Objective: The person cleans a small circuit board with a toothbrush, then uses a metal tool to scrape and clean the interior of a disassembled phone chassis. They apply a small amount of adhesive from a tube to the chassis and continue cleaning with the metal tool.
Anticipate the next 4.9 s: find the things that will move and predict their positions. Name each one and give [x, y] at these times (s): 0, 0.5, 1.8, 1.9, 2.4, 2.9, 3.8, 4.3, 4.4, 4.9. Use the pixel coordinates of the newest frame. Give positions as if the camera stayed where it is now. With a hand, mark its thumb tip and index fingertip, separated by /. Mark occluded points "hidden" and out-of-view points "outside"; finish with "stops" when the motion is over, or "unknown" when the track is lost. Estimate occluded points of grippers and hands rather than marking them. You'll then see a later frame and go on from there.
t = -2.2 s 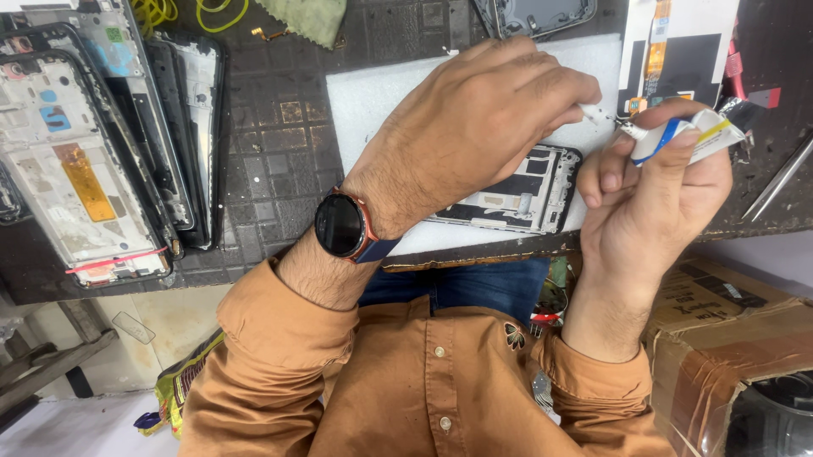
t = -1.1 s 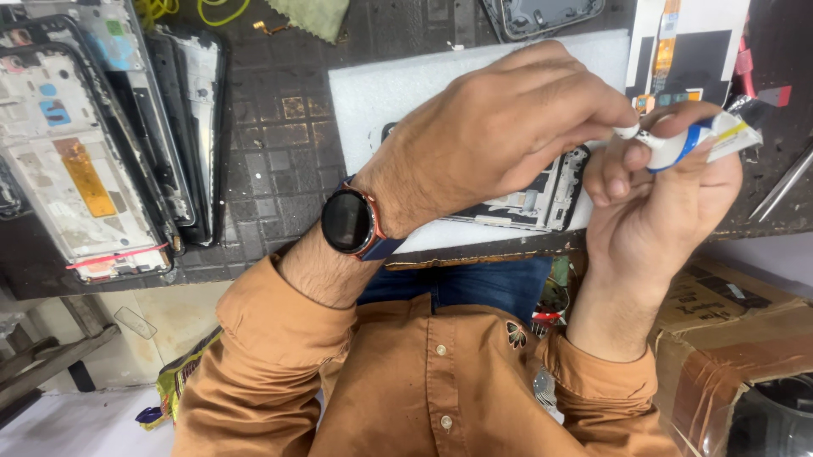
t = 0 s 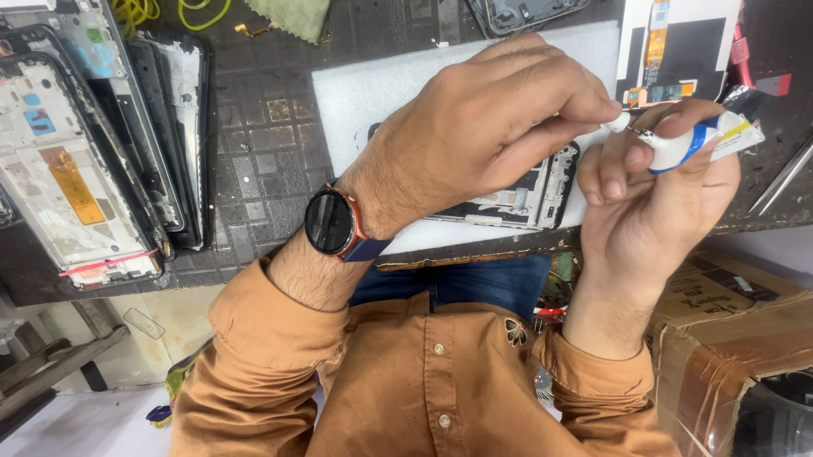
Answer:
white and blue adhesive tube: [699, 141] [699, 142] outside outside stops
tiny round phone component: hidden hidden hidden hidden hidden hidden [583, 153] [563, 153] stops
left hand: [590, 138]/[592, 111] [591, 142]/[595, 117] [576, 81]/[551, 82] [578, 76]/[545, 82] [566, 64]/[546, 59] [562, 62]/[545, 63] [559, 67]/[544, 64] [564, 65]/[547, 66] stops
right hand: [715, 135]/[655, 155] [709, 138]/[655, 157] [809, 86]/outside [790, 95]/[807, 64] [580, 124]/[570, 105] [585, 114]/[593, 107] [592, 145]/[603, 140] [566, 155]/[583, 137] [565, 156]/[582, 138] [574, 158]/[580, 137]

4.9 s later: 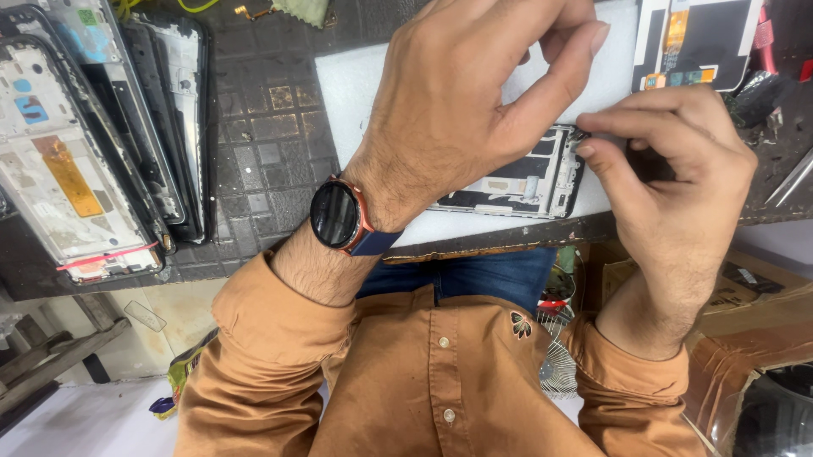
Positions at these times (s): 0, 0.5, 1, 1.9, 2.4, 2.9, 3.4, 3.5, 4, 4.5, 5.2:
metal tweezers: [791, 176] [791, 176] [791, 176] [791, 176] [791, 176] [791, 176] outside outside outside [714, 170] [713, 171]
left hand: [579, 39]/[565, 41] [577, 43]/[559, 44] [579, 42]/[575, 31] [583, 49]/[571, 46] [578, 50]/[564, 55] [582, 50]/[559, 51] [592, 74]/[564, 73] [575, 69]/[555, 75] [582, 65]/[562, 71] [591, 59]/[564, 63] [599, 67]/[574, 66]
right hand: [585, 143]/[593, 120] [593, 151]/[592, 137] [586, 170]/[578, 150] [594, 194]/[584, 139] [606, 197]/[591, 145] [574, 196]/[577, 131] [796, 170]/outside [785, 180]/outside outside [630, 147]/[646, 145] [629, 150]/[643, 154]

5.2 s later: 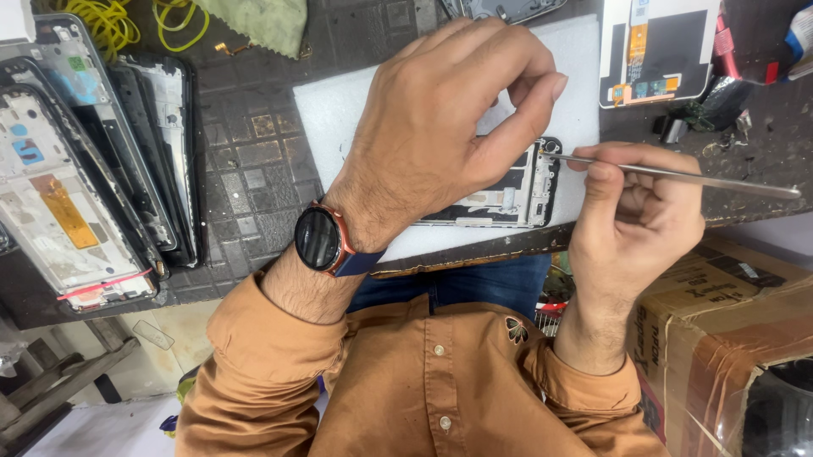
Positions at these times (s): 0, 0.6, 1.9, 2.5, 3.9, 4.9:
metal tweezers: [676, 175] [687, 176] [682, 177] [673, 178] hidden outside
left hand: [557, 82]/[533, 83] [512, 146]/[549, 145] [509, 144]/[543, 136] [509, 148]/[544, 138] [504, 145]/[540, 141] [505, 143]/[536, 139]
right hand: [603, 154]/[619, 156] [604, 153]/[624, 158] [612, 154]/[630, 165] [606, 153]/[626, 159] outside/[796, 119] [678, 159]/[686, 150]

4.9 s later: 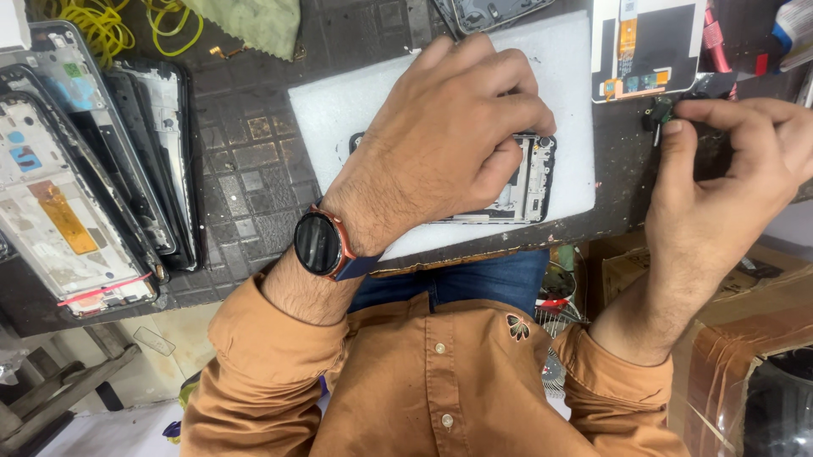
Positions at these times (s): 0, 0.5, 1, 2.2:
small curled black tape piece: [659, 128] [687, 118] [701, 121] [606, 165]
crumpled black film scrap: [705, 91] [719, 79] [727, 86] [704, 97]
left hand: [506, 141]/[536, 136] [507, 140]/[537, 131] [514, 122]/[540, 112] [580, 174]/[590, 145]
right hand: [677, 154]/[685, 145] [710, 141]/[704, 138] [723, 148]/[721, 135] [629, 160]/[666, 176]

